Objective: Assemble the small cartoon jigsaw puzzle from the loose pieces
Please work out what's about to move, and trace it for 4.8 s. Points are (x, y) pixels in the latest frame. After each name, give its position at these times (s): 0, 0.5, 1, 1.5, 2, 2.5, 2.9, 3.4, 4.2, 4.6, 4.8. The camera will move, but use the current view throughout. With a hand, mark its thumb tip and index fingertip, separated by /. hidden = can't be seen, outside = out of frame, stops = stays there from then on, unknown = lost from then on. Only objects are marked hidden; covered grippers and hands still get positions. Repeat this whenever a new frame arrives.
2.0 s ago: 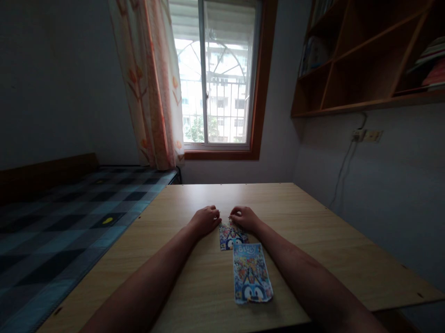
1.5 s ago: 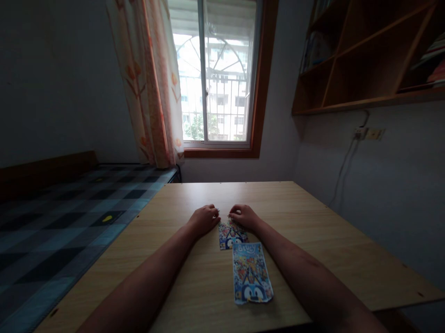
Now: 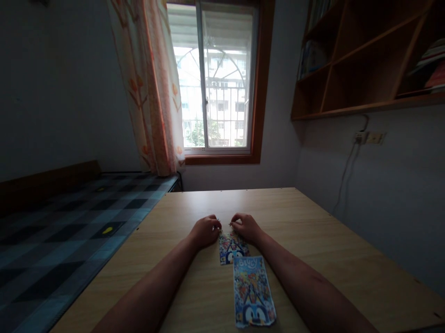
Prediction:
small colorful jigsaw piece: (231, 224) (230, 224) (231, 224) (232, 221) (234, 217) (240, 214) (239, 216) (236, 222) stops
left hand: (217, 228)/(222, 230) (220, 227)/(222, 230) (220, 230)/(223, 231) (220, 230)/(223, 230) (219, 230)/(222, 230) (220, 229)/(222, 230) (219, 230)/(222, 230) (219, 229)/(221, 230) (212, 220)/(216, 220) stops
right hand: (233, 223)/(231, 224) (232, 224)/(231, 224) (233, 225)/(231, 225) (233, 221)/(232, 222) (234, 216)/(234, 217) (239, 214)/(242, 213) (239, 216)/(240, 217) (237, 222)/(236, 223) stops

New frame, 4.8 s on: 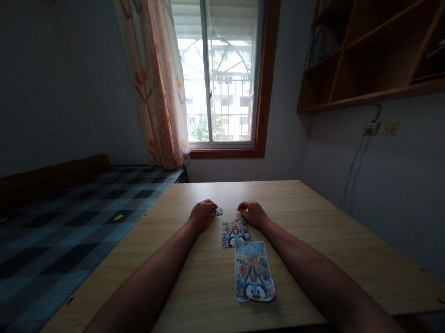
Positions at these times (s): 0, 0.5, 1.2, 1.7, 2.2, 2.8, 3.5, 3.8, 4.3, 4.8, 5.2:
small colorful jigsaw piece: (237, 209) (235, 207) (229, 210) (211, 202) (210, 209) hidden hidden hidden hidden hidden hidden
left hand: (213, 210)/(219, 210) (215, 207)/(219, 206) (226, 210)/(227, 211) (209, 203)/(209, 205) (210, 208)/(210, 210) (207, 204)/(210, 205) (225, 219)/(225, 219) stops

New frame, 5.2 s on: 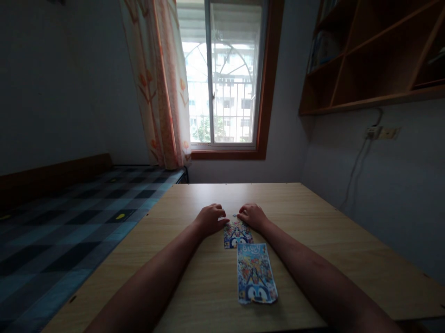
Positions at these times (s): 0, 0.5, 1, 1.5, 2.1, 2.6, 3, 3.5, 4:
small colorful jigsaw piece: (235, 216) (235, 217) (231, 218) (227, 210) (226, 210) (211, 208) (211, 212) (209, 215) hidden
left hand: (228, 221)/(225, 220) (228, 220)/(225, 219) (230, 220)/(229, 217) (223, 210)/(223, 214) (223, 210)/(223, 213) (209, 206)/(210, 211) (208, 208)/(208, 214) (202, 204)/(203, 208) (198, 201)/(198, 205)

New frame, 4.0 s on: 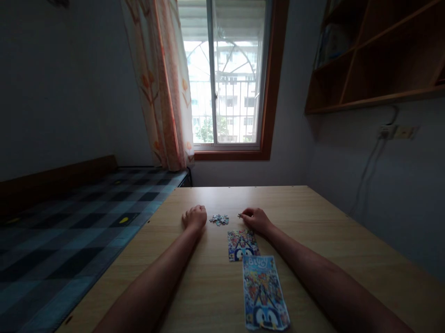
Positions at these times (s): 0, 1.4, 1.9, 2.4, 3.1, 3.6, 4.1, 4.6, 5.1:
small colorful jigsaw piece: (240, 216) (225, 209) (224, 210) (226, 210) (226, 210) (226, 210) (226, 210) hidden hidden
left hand: (202, 207)/(202, 210) (214, 185)/(208, 191) (214, 185)/(210, 189) (213, 184)/(208, 189) (212, 184)/(209, 189) (208, 182)/(205, 183) (207, 187)/(200, 184) (202, 200)/(196, 193) (214, 212)/(214, 204)
right hand: (242, 216)/(241, 217) (225, 210)/(226, 210) (225, 212)/(226, 211) (226, 208)/(225, 207) (229, 206)/(227, 207) (229, 202)/(227, 207) (229, 199)/(227, 207) (232, 201)/(230, 205) (248, 216)/(244, 215)

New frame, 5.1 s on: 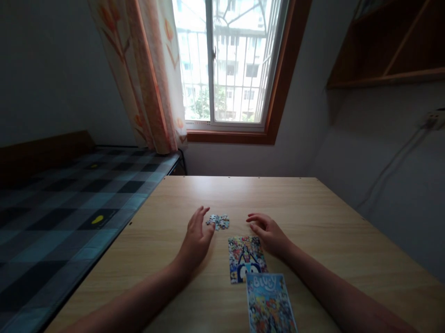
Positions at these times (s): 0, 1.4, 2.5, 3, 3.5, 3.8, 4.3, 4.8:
left hand: (209, 223)/(208, 210) (221, 247)/(233, 243) stops
right hand: (252, 227)/(247, 223) (249, 231)/(243, 228) (252, 230)/(245, 235) (253, 231)/(247, 235) (252, 232)/(246, 234) (249, 237)/(244, 236) (250, 237)/(244, 237) (247, 240)/(241, 237)

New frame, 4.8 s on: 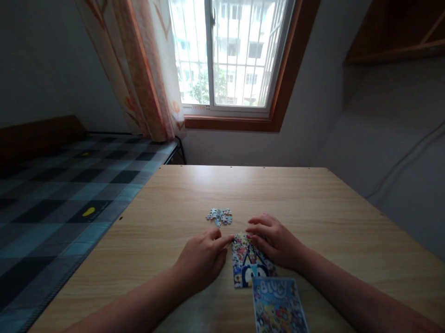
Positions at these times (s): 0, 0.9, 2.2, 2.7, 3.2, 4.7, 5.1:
left hand: (223, 248)/(235, 239) (223, 249)/(235, 239) (223, 249)/(234, 234) (222, 248)/(232, 231) (223, 245)/(232, 233) (235, 240)/(233, 236) (235, 239)/(232, 237)
right hand: (252, 238)/(245, 234) (252, 248)/(242, 236) (252, 250)/(241, 230) (258, 231)/(248, 217) (256, 228)/(254, 229) (250, 244)/(246, 235) (252, 240)/(249, 232)

